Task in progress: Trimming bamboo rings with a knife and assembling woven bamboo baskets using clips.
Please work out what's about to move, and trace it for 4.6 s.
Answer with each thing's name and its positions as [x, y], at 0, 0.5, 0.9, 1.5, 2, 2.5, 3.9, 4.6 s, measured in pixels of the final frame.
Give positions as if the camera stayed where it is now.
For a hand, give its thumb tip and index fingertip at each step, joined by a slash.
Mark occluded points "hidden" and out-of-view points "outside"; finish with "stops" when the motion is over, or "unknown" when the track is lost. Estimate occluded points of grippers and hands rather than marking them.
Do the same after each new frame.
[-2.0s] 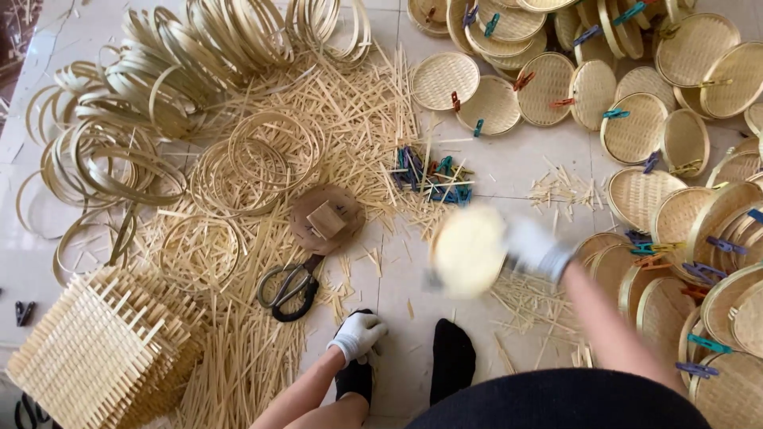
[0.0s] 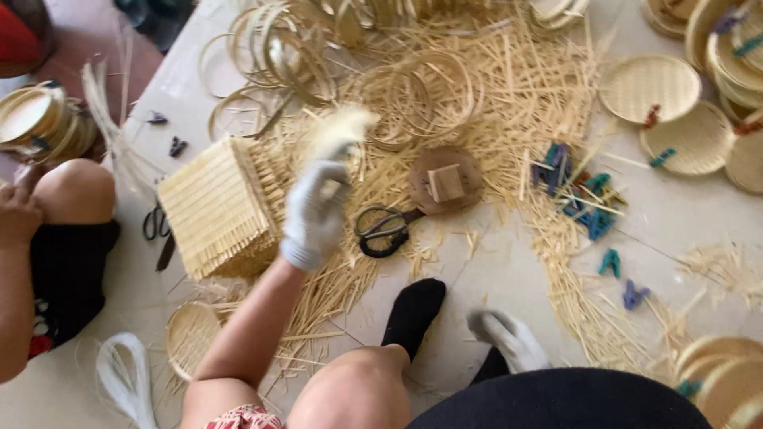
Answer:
square woven bamboo mat: [337, 133] [504, 282] [520, 295] [469, 294] [467, 304] [467, 296] [469, 296] [526, 300]
round wooden mold with block handle: [445, 181] [445, 181] [445, 181] [463, 180] [487, 270] [490, 295] [495, 295] [525, 308]
left hand: [341, 177]/[338, 152] [447, 221]/[451, 207] [468, 228]/[472, 218] [458, 210]/[468, 161] [487, 271]/[492, 238] [482, 318]/[487, 269] [484, 315]/[492, 266] [466, 274]/[467, 247]
right hand: [490, 326]/[478, 309] [540, 318]/[534, 299] [539, 329]/[542, 313] [513, 312]/[507, 303] [521, 312]/[503, 305] [508, 314]/[505, 310] [512, 315]/[511, 309] [549, 329]/[539, 308]

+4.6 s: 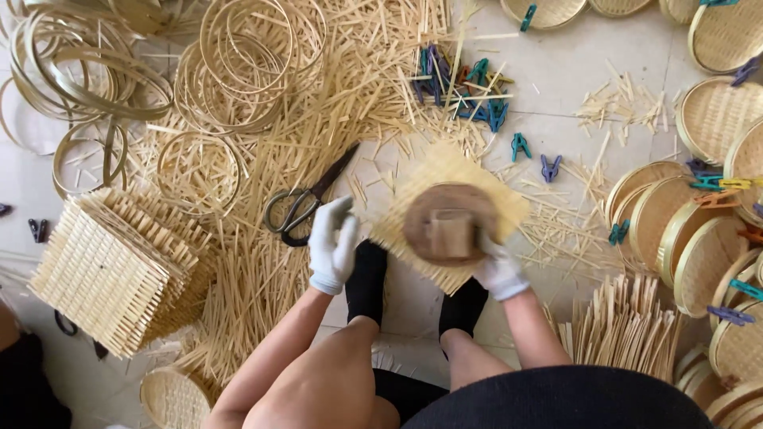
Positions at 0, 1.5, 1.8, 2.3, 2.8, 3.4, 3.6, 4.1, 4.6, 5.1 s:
square woven bamboo mat: [451, 217] [474, 216] [469, 215] [458, 214] [449, 222] [405, 202] [392, 225] [417, 231] [412, 222] [413, 218]
round wooden mold with block handle: [451, 225] [475, 221] [468, 223] [461, 221] [452, 228] [421, 228] hidden hidden hidden hidden
left hand: [365, 229]/[358, 200] [369, 222]/[368, 218] [389, 229]/[387, 226] [244, 295]/[239, 297] [366, 248]/[367, 243] [225, 317]/[206, 309] [275, 269]/[273, 252] [399, 253]/[412, 234] [380, 269]/[410, 224] [380, 263]/[410, 227]
right hand: [478, 236]/[468, 217] [507, 231]/[504, 210] [499, 232]/[498, 208] [498, 226]/[486, 210] [493, 227]/[477, 214] [452, 233]/[442, 209] [421, 247]/[393, 231] [449, 253]/[419, 243] [422, 274]/[422, 217] [425, 270]/[421, 217]

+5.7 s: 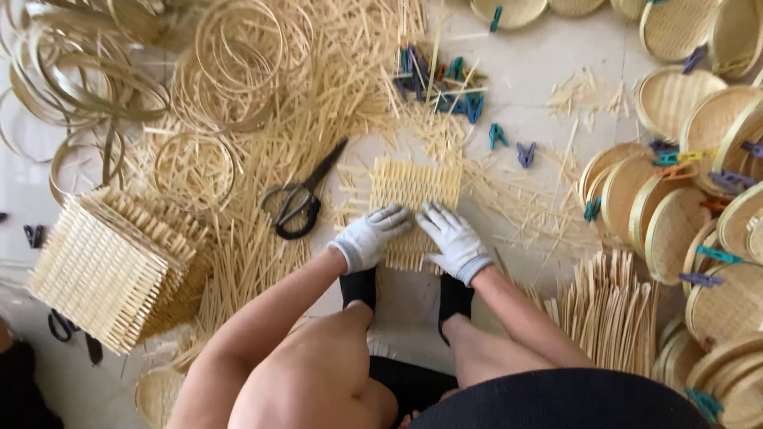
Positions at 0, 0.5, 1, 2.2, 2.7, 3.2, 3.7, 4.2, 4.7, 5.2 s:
square woven bamboo mat: [414, 214] [410, 219] [408, 221] [412, 216] [415, 214] [418, 221] [418, 205] [409, 213] [411, 231] [411, 226]
left hand: [382, 247]/[410, 215] [398, 205]/[400, 173] [397, 203]/[396, 170] [402, 203]/[395, 172] [398, 203]/[395, 171] [416, 263]/[417, 215] [411, 252]/[418, 208] [407, 257]/[416, 215] [408, 270]/[417, 227] [392, 225]/[372, 211]
right hand: [426, 254]/[421, 209] [429, 233]/[441, 172] [425, 233]/[437, 171] [427, 228]/[438, 173] [431, 227]/[440, 173] [416, 273]/[427, 215] [418, 244]/[424, 201] [399, 186]/[401, 164] [406, 215]/[416, 181] [431, 235]/[458, 229]

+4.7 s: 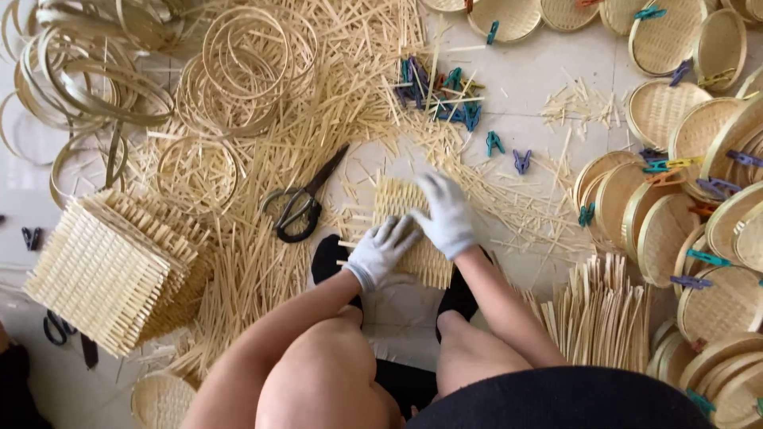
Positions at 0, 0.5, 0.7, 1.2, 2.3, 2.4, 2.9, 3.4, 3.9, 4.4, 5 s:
square woven bamboo mat: [412, 232] [412, 228] [411, 228] [420, 235] [416, 219] [418, 219] [418, 221] [417, 215] stops
bamboo rim ring: hidden hidden hidden hidden [244, 61] [233, 50] [339, 147] [257, 184] [419, 199] [408, 202] [407, 200]
thin bamboo ring: hidden hidden hidden hidden [248, 59] [235, 51] [347, 149] [362, 170] [362, 170] [275, 109] hidden
left hand: [410, 271]/[418, 228] [393, 227]/[374, 214] [389, 227]/[369, 216] [397, 229]/[370, 210] [259, 108]/[260, 102] [240, 92]/[243, 89] [307, 154]/[315, 162] [233, 163]/[250, 169] [372, 219]/[369, 203] [298, 162]/[295, 160] [368, 197]/[365, 167]
right hand: [408, 217]/[418, 184] [431, 238]/[457, 232] [435, 237]/[450, 229] [437, 238]/[444, 227] [436, 225]/[442, 212] [435, 222]/[445, 208] [449, 216]/[469, 199] [450, 215]/[460, 200] [435, 222]/[428, 215] [430, 224]/[424, 215] [469, 204]/[451, 199]

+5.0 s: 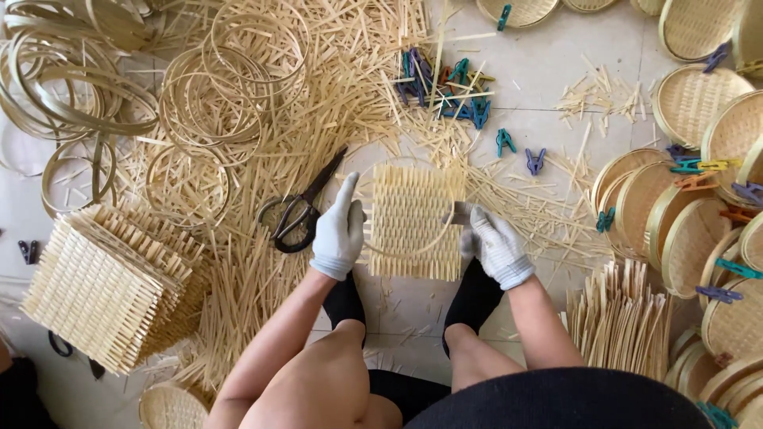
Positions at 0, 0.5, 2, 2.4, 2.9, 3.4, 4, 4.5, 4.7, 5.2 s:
square woven bamboo mat: [416, 222] [416, 222] [418, 220] [420, 240] [415, 239] [421, 244] [408, 244] stops
bamboo rim ring: [405, 207] [413, 226] [417, 218] [418, 243] [415, 242] [420, 246] [409, 244] stops
left hand: [361, 207]/[358, 175] [374, 216]/[368, 212] [373, 204]/[379, 187] [377, 230]/[381, 213] [378, 232]/[378, 215] [385, 230]/[387, 219] [404, 212]/[412, 198] [406, 207]/[417, 197] [410, 207]/[416, 196] [412, 197]/[415, 194]
right hand: [471, 213]/[452, 206] [450, 218]/[456, 201] [449, 212]/[457, 198] [451, 233]/[456, 220] [451, 236]/[453, 226] [452, 233]/[458, 223] [441, 213]/[435, 203] [434, 206]/[430, 197] [427, 200]/[432, 191] [425, 192]/[428, 199]

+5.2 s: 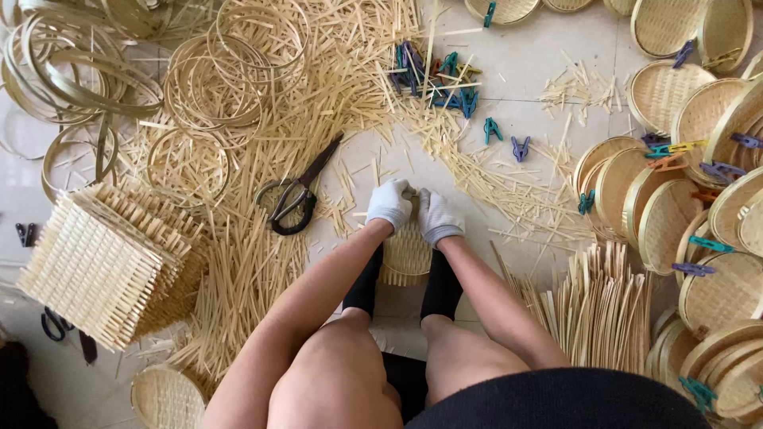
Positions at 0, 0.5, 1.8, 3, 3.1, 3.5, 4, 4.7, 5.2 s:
bamboo rim ring: [407, 238] [404, 235] [414, 239] [412, 253] [410, 250] [413, 250] [406, 252] [403, 249] [407, 254]
left hand: [408, 193]/[411, 190] [402, 196]/[408, 190] [406, 270]/[412, 287] [409, 218]/[411, 199] [407, 218]/[414, 206] [408, 219]/[416, 207] [407, 213]/[410, 209] [382, 226]/[385, 212] [382, 225]/[386, 209]
right hand: [421, 187]/[423, 195] [421, 190]/[424, 195] [359, 215]/[380, 221] [429, 224]/[427, 214] [430, 219]/[426, 210] [431, 215]/[425, 208] [417, 207]/[419, 213] [399, 208]/[399, 199] [391, 207]/[398, 208]

